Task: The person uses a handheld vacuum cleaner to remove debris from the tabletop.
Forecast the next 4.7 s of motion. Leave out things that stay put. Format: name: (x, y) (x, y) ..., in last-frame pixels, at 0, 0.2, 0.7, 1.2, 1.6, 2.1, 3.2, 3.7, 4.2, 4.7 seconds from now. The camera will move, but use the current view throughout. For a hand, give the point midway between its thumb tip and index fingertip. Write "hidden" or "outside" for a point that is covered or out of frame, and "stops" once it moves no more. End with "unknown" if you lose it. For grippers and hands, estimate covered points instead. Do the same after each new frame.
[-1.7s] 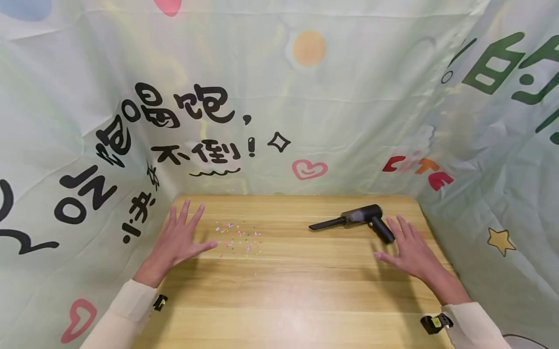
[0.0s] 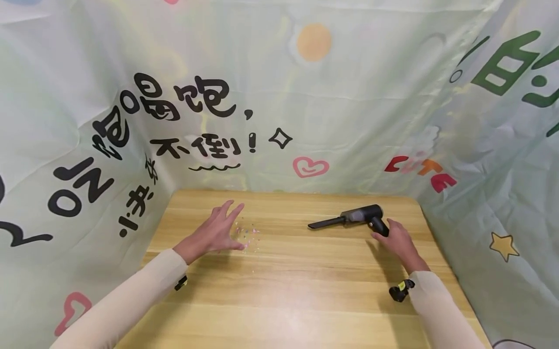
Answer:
left hand: (249, 227) (249, 225) (257, 222) (265, 219) (271, 219) (279, 220) (297, 223) (306, 225) (318, 228) (324, 229)
right hand: (387, 228) (383, 225) (379, 228) (378, 230) (379, 227) (380, 229) (378, 232) (379, 232) (376, 236) (372, 237)

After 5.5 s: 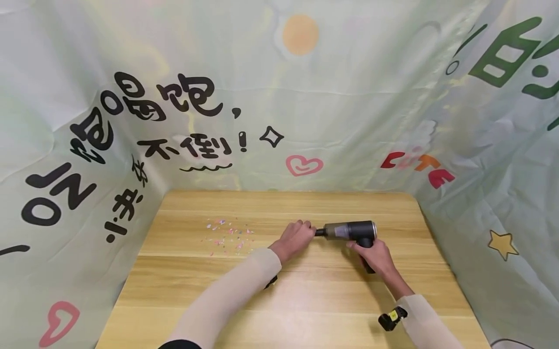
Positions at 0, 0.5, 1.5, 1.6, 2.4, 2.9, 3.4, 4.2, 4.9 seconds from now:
black handheld vacuum cleaner: (346, 231) (341, 236) (337, 235) (337, 235) (333, 233) (327, 230) (321, 228) (312, 227) (306, 225)
left hand: (315, 233) (313, 238) (307, 234) (307, 234) (303, 231) (296, 230) (291, 228) (284, 226) (278, 225)
right hand: (361, 249) (357, 256) (352, 258) (352, 258) (347, 254) (340, 253) (334, 250) (324, 246) (316, 244)

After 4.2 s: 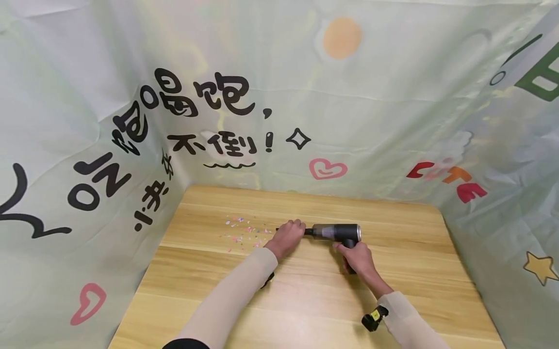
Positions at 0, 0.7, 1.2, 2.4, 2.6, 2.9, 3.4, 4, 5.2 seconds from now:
black handheld vacuum cleaner: (333, 232) (326, 230) (322, 228) (312, 219) (311, 217) (308, 215) (303, 210) (299, 206) (289, 200)
left hand: (304, 229) (297, 227) (295, 226) (289, 222) (288, 220) (286, 219) (282, 215) (278, 212) (272, 209)
right hand: (344, 253) (336, 249) (332, 247) (322, 237) (320, 235) (318, 232) (313, 228) (308, 223) (301, 216)

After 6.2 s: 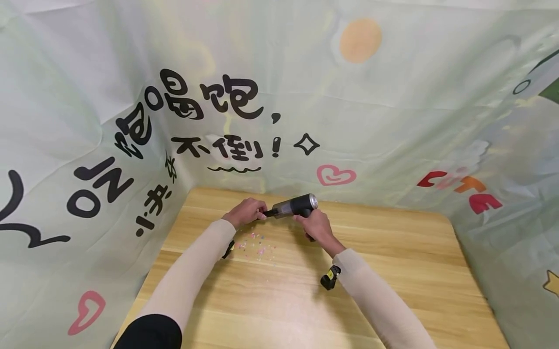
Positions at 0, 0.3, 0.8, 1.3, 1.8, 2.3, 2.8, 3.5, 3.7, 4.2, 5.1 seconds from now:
black handheld vacuum cleaner: (291, 207) (289, 207) (286, 206) (283, 206) (279, 205) (276, 205) (275, 204) (275, 206) (276, 206) (277, 206) (284, 204)
left hand: (271, 217) (270, 217) (267, 217) (265, 217) (260, 217) (258, 217) (257, 215) (258, 219) (259, 220) (260, 221) (267, 220)
right hand: (303, 223) (301, 223) (298, 222) (296, 222) (292, 222) (288, 221) (286, 220) (289, 221) (290, 221) (293, 221) (301, 218)

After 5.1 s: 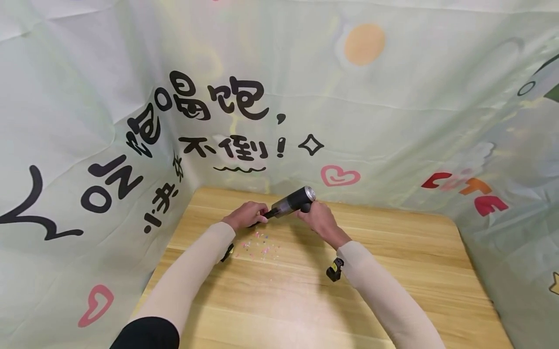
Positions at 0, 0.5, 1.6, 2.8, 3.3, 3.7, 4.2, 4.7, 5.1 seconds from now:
black handheld vacuum cleaner: (288, 204) (291, 203) (300, 204) (312, 214) (317, 218) (321, 221) (325, 225) (327, 231) (329, 235)
left hand: (272, 219) (275, 218) (283, 219) (292, 229) (297, 233) (300, 236) (303, 239) (304, 245) (305, 249)
right hand: (305, 218) (310, 215) (319, 217) (332, 226) (338, 233) (342, 236) (345, 240) (348, 246) (350, 252)

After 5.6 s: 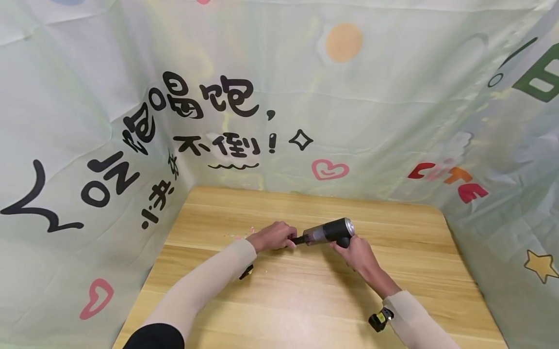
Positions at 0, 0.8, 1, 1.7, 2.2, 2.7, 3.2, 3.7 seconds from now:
black handheld vacuum cleaner: (323, 233) (325, 245) (325, 248) (322, 255) (323, 260) (327, 252) (330, 242) (323, 233)
left hand: (299, 246) (299, 257) (299, 258) (294, 266) (294, 269) (299, 261) (305, 247) (299, 239)
right hand: (343, 248) (345, 262) (344, 264) (341, 270) (340, 277) (341, 274) (345, 266) (336, 255)

